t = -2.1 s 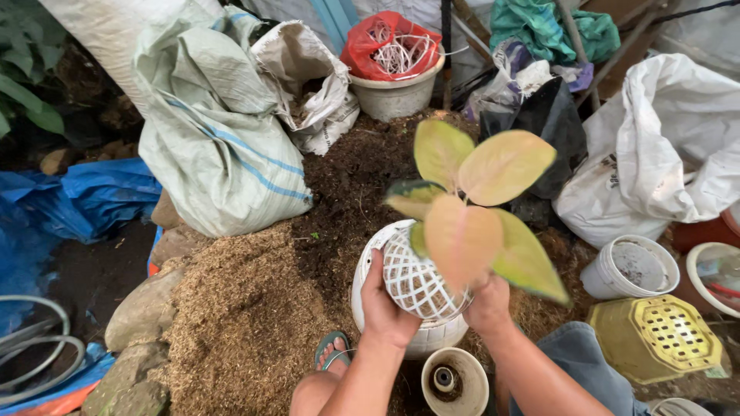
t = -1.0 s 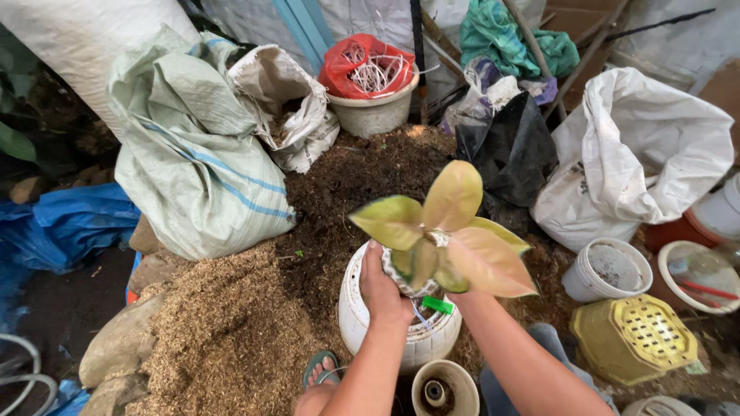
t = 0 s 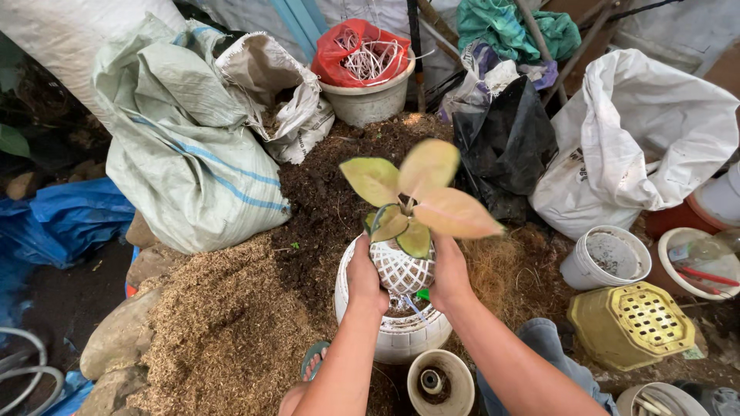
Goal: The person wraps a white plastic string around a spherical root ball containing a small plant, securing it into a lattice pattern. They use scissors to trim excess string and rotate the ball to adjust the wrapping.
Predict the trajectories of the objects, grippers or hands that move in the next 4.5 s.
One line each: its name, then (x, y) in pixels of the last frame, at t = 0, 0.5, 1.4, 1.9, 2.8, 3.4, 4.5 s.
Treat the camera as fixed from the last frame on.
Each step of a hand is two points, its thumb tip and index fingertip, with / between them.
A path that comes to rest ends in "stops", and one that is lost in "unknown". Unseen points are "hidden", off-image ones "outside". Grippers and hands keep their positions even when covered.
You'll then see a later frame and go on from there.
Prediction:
plant with white lattice-wrapped root ball: (402, 258) (408, 256) (401, 258) (408, 257) (418, 259) (415, 261) (406, 243)
left hand: (366, 236)/(385, 230) (370, 236)/(378, 237) (361, 237)/(380, 230) (368, 234)/(382, 228) (379, 243)/(387, 232) (372, 256)/(386, 242) (387, 255)/(358, 229)
right hand: (436, 226)/(418, 219) (439, 217)/(416, 219) (431, 227)/(419, 220) (434, 234)/(423, 223) (449, 212)/(434, 210) (448, 206)/(433, 203) (446, 218)/(410, 216)

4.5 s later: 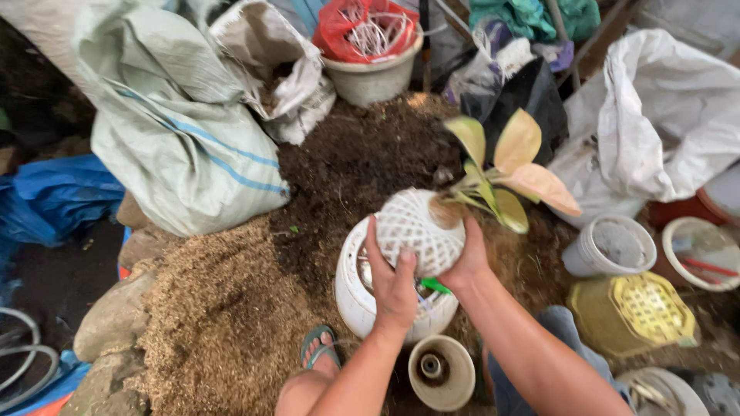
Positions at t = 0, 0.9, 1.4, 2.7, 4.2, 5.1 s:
plant with white lattice-wrapped root ball: (421, 232) (416, 231) (343, 236) (299, 244) (315, 254) (308, 262)
red-handled scissors: hidden hidden (433, 260) (430, 279) (413, 276) (417, 276)
left hand: (403, 245)/(372, 215) (396, 241)/(371, 213) (288, 251)/(325, 218) (293, 276)/(241, 226) (317, 288)/(248, 229) (334, 306)/(237, 249)
right hand: (463, 207)/(425, 203) (463, 201)/(421, 199) (439, 237)/(442, 231) (419, 305)/(429, 277) (395, 296)/(408, 274) (408, 297)/(412, 283)

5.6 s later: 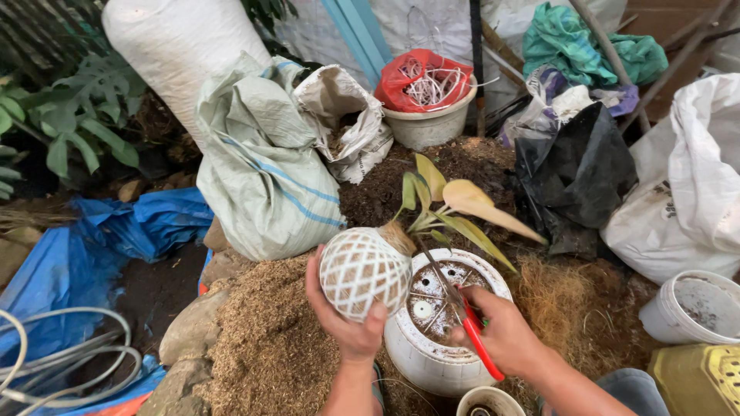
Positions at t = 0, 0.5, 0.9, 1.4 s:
plant with white lattice-wrapped root ball: (364, 274) (402, 287) (416, 278) (382, 268)
red-handled scissors: (462, 312) (477, 289) (481, 285) (464, 291)
left hand: (374, 303)/(313, 257) (343, 273)/(394, 256) (360, 281)/(383, 256) (342, 272)/(362, 248)
right hand: (449, 331)/(460, 302) (447, 316)/(452, 271) (458, 294)/(452, 272) (444, 307)/(446, 290)

